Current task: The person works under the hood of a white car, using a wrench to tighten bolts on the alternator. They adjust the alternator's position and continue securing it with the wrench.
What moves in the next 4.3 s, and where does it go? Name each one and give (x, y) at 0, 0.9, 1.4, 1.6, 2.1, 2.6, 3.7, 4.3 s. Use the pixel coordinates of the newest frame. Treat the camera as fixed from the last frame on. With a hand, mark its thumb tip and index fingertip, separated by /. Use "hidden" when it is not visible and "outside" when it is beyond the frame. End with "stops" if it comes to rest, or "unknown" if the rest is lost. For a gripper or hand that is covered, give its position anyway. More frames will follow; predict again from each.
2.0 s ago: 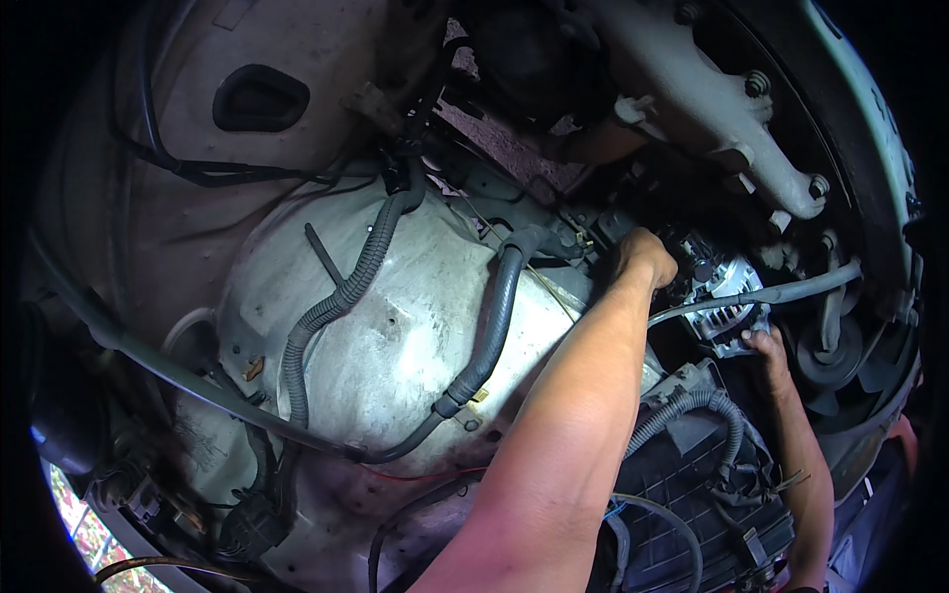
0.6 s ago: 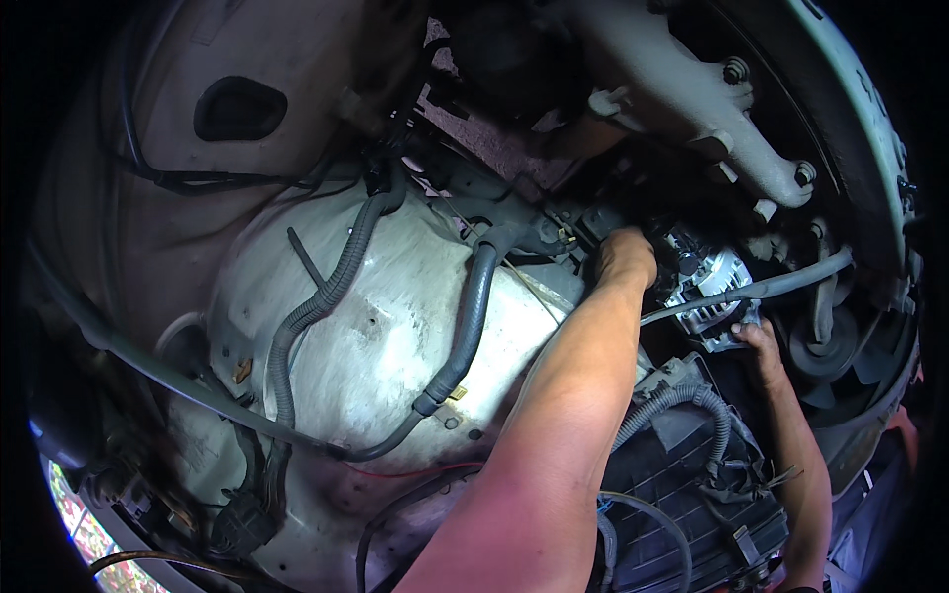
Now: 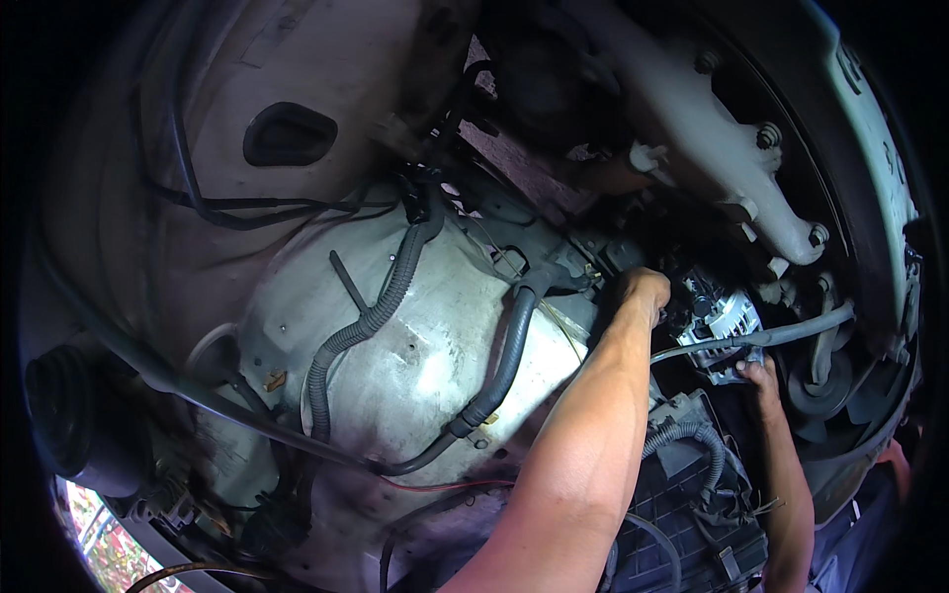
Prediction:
left hand: (652, 286)/(660, 283) (649, 255)/(656, 256) (645, 264)/(647, 259) (647, 254)/(653, 248) (660, 239)/(662, 232) (653, 246)/(657, 242) (662, 260)/(664, 259) (694, 255)/(685, 257)

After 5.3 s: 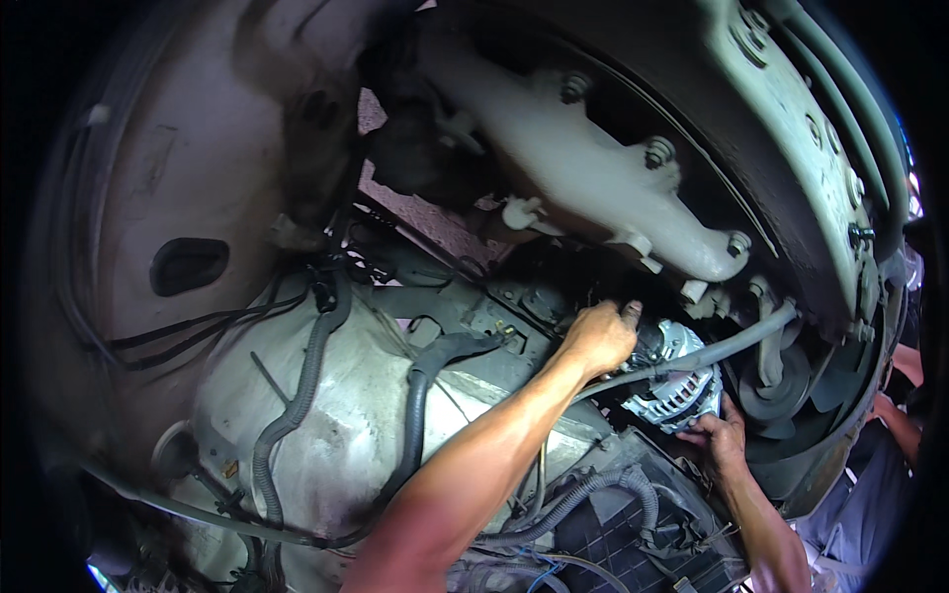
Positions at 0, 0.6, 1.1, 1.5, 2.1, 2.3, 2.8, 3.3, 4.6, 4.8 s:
left hand: (636, 302)/(614, 324) (584, 319)/(566, 328) (582, 317)/(579, 320) (588, 327)/(583, 330) (599, 328)/(597, 329) (597, 301)/(585, 314) (581, 318)/(574, 319) (601, 305)/(593, 325) (602, 293)/(582, 295) (599, 303)/(585, 305)
right hand: (702, 422)/(705, 385) (705, 400)/(693, 386) stops

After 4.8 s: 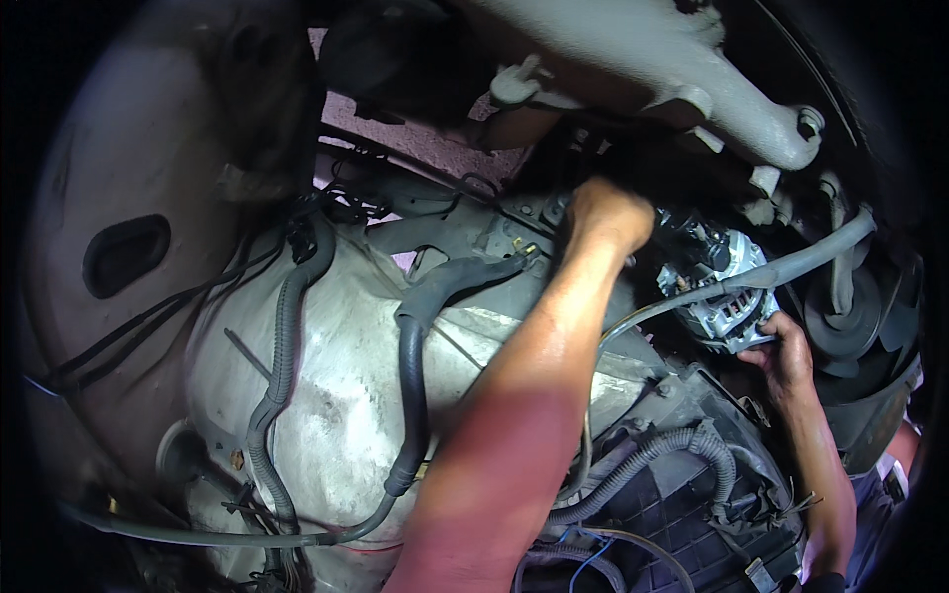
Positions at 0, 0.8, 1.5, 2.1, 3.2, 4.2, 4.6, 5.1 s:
silver alternator: (719, 292) (730, 288) (734, 283) (734, 283) (723, 269) (733, 274) (738, 265) (718, 275)
left hand: (634, 210)/(618, 214) (668, 198)/(653, 210) (677, 172)/(645, 192) (656, 190)/(639, 193) (662, 157)/(646, 166) (679, 168)/(660, 180) (693, 158)/(672, 162) (662, 178)/(640, 199)
right hand: (767, 322)/(752, 312) (774, 320)/(759, 310) (777, 320)/(765, 312) (776, 315)/(763, 311) (770, 278)/(767, 272) (754, 301)/(772, 272) (756, 296)/(771, 267) (738, 305)/(750, 269)

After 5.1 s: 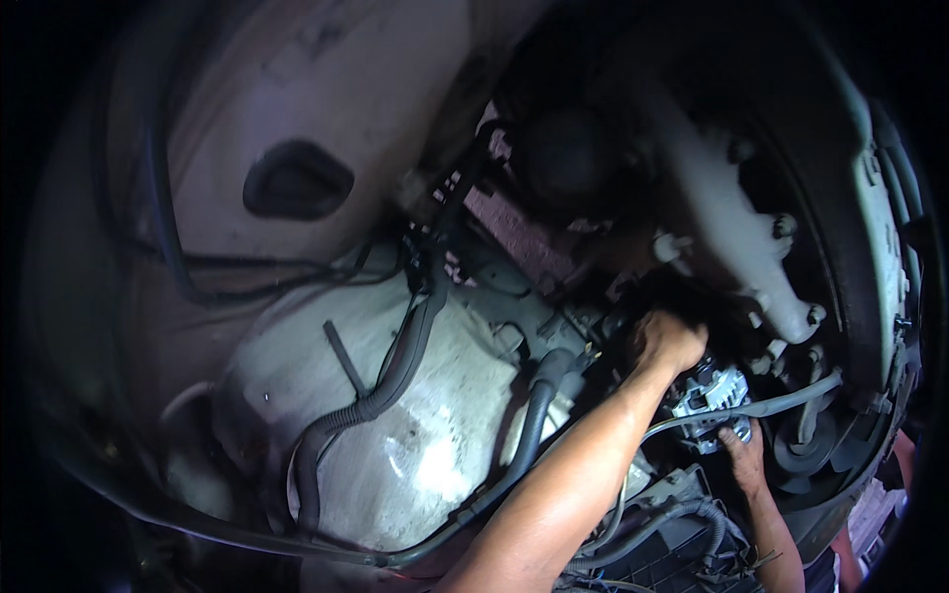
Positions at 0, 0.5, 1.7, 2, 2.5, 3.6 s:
silver alternator: (710, 405) (705, 402) (696, 402) stops
left hand: (695, 323)/(671, 333) (693, 327)/(666, 333) (689, 335)/(657, 341) (682, 328)/(647, 324) (666, 313)/(627, 311) (639, 364)/(636, 369)
right hand: (721, 430)/(736, 405) (714, 432)/(735, 401) (704, 448)/(733, 405) (701, 444)/(735, 396) (698, 441)/(736, 391) (708, 439)/(729, 393)

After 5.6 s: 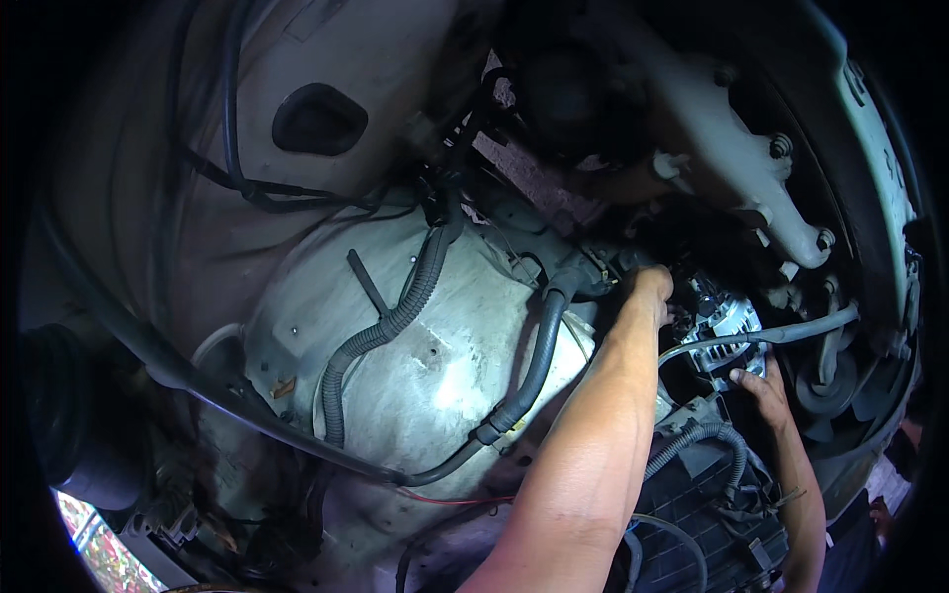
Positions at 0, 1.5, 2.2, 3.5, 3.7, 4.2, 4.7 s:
left hand: (659, 273)/(664, 276) (672, 255)/(678, 265) (653, 248)/(657, 262) (657, 255)/(661, 273) (661, 252)/(665, 270) (667, 250)/(670, 268) (670, 254)/(676, 267)

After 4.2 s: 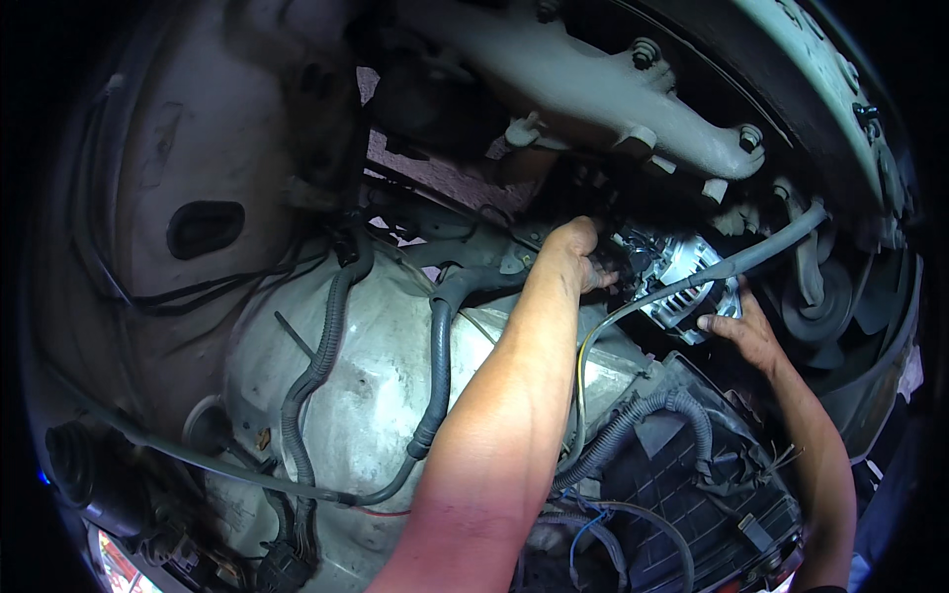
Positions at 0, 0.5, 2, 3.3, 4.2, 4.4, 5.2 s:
silver alternator: (684, 285) (684, 284) (688, 283) (695, 282) (711, 294) stops
left hand: (603, 216)/(614, 233) (607, 219)/(619, 230) (605, 219)/(619, 231) (607, 235)/(618, 247) (617, 246)/(621, 249) (615, 251)/(619, 252) (612, 252)/(618, 257)
right hand: (705, 324)/(728, 266) (707, 322)/(726, 270) (711, 320)/(734, 271) (722, 316)/(730, 271) (737, 331)/(735, 291) (737, 329)/(736, 288) (739, 332)/(744, 288)

